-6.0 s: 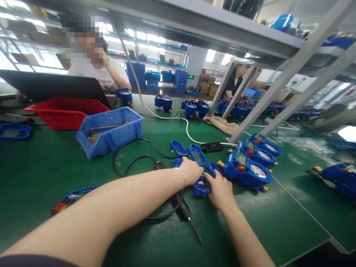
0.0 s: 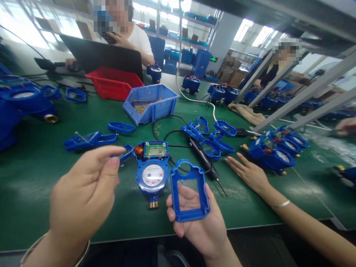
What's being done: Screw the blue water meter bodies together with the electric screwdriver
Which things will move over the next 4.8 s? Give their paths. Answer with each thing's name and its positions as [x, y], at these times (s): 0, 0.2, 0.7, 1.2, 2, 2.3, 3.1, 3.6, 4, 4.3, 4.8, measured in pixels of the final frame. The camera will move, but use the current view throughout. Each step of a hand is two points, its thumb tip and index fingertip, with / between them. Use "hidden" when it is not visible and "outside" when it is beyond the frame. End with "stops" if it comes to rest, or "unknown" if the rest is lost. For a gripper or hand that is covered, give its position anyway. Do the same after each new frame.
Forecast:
blue water meter with brass fittings: [152, 169] [152, 169] [152, 169] [153, 173] [152, 173] [152, 173] [156, 174] [155, 174] [149, 161] [153, 169] [148, 181]
blue meter cover with clear window: [189, 191] [182, 190] [193, 170] [158, 149] [152, 156] [152, 156] [156, 156] [156, 156] [152, 158] [152, 186] hidden
left hand: [116, 158]/[123, 147] [162, 194]/[146, 150] [126, 150]/[128, 145] [152, 170]/[144, 144] [150, 176]/[139, 144] [149, 171]/[138, 144] [150, 157]/[145, 148] [151, 155]/[149, 149] [147, 172]/[141, 137] [139, 174]/[142, 153] [140, 177]/[148, 180]
right hand: [199, 179]/[174, 186] [192, 178]/[166, 185] [214, 174]/[182, 165] [156, 160]/[158, 136] [156, 165]/[149, 143] [155, 167]/[150, 144] [164, 142]/[158, 148] [166, 142]/[161, 148] [161, 154]/[164, 138] [165, 183]/[162, 155] [158, 209]/[153, 191]

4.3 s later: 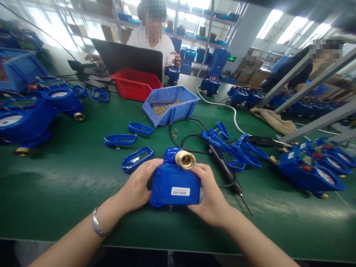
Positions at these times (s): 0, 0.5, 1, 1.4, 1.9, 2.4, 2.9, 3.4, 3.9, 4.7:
blue water meter with brass fittings: [176, 180] [168, 190] [169, 193] [169, 190] [161, 169] [155, 158] stops
small brass screw: hidden hidden hidden hidden hidden hidden hidden [178, 141] [173, 158] hidden
left hand: [160, 182]/[164, 161] [162, 187]/[169, 190] [168, 194]/[172, 187] [168, 192]/[172, 186] [160, 168]/[163, 169] [154, 160]/[155, 164] stops
right hand: [188, 196]/[188, 167] [180, 224]/[177, 205] [175, 207]/[172, 206] [177, 203]/[174, 203] [180, 145]/[172, 140] [170, 136]/[173, 136] [170, 136]/[173, 134] [174, 136]/[177, 138] [175, 157]/[173, 159] [172, 132]/[174, 130]

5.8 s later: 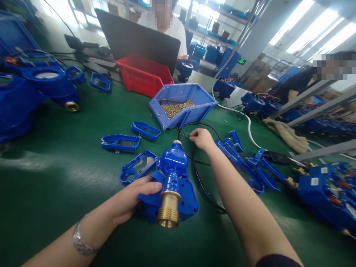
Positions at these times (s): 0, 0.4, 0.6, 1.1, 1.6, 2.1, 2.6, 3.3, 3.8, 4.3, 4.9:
blue water meter with brass fittings: [171, 185] [170, 185] [171, 185] [180, 184] [181, 184] [180, 184] [179, 192] [182, 198] [187, 200] [189, 201] [190, 199]
black electric screwdriver: [239, 189] [239, 189] [239, 189] [239, 189] [239, 189] [239, 189] [235, 177] outside [298, 167] [263, 160] [271, 168]
small brass screw: hidden hidden [217, 170] [190, 224] [192, 218] [191, 217] hidden hidden hidden hidden hidden
left hand: [165, 184]/[166, 186] [165, 184]/[170, 182] [166, 184]/[169, 183] [182, 190]/[180, 184] [184, 189]/[181, 185] [183, 189]/[180, 185] [178, 193]/[177, 189] [180, 197]/[180, 193] [184, 197]/[184, 192] [186, 198]/[183, 188] [186, 199]/[182, 191]
right hand: [188, 136]/[189, 135] [189, 132]/[189, 131] [213, 166]/[210, 162] [193, 227]/[190, 228] [194, 225]/[192, 219] [193, 225]/[189, 218] [238, 184]/[243, 171] [352, 198]/outside [267, 165]/[281, 141] [232, 168]/[237, 158] [237, 170]/[245, 154]

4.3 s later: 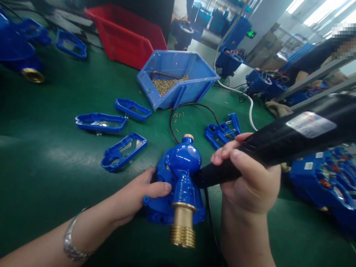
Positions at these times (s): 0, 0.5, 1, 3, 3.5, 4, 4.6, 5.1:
blue water meter with brass fittings: [179, 187] [181, 194] [183, 204] [174, 226] [177, 214] [173, 197] [173, 202] [171, 218]
black electric screwdriver: [275, 142] [283, 149] [348, 256] [265, 264] [274, 258] hidden hidden hidden
left hand: [174, 184]/[174, 173] [175, 185]/[173, 175] [175, 186]/[173, 178] [176, 196]/[176, 183] [180, 195]/[176, 179] [175, 192]/[175, 178] [174, 190]/[174, 185] [187, 132]/[185, 127]
right hand: [232, 151]/[240, 139] [239, 154]/[251, 135] unknown

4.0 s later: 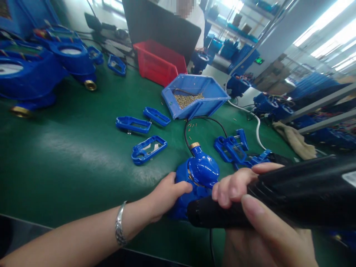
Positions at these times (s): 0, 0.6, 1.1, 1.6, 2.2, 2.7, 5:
blue water meter with brass fittings: [197, 182] [197, 185] [196, 195] [196, 195] [196, 195] [203, 199] [191, 191]
black electric screwdriver: [278, 197] [286, 196] [307, 188] [305, 187] [296, 204] [304, 192] [245, 189]
left hand: [192, 186]/[189, 178] [191, 184]/[188, 183] [199, 140]/[198, 136] [196, 130]/[196, 129] [191, 176]/[194, 183] [196, 189]/[192, 170] [175, 187]/[160, 161]
right hand: [246, 189]/[261, 170] [238, 185]/[254, 161] [238, 189]/[255, 161] [238, 190]/[254, 161] [253, 209]/[269, 166] outside [232, 174]/[235, 169]

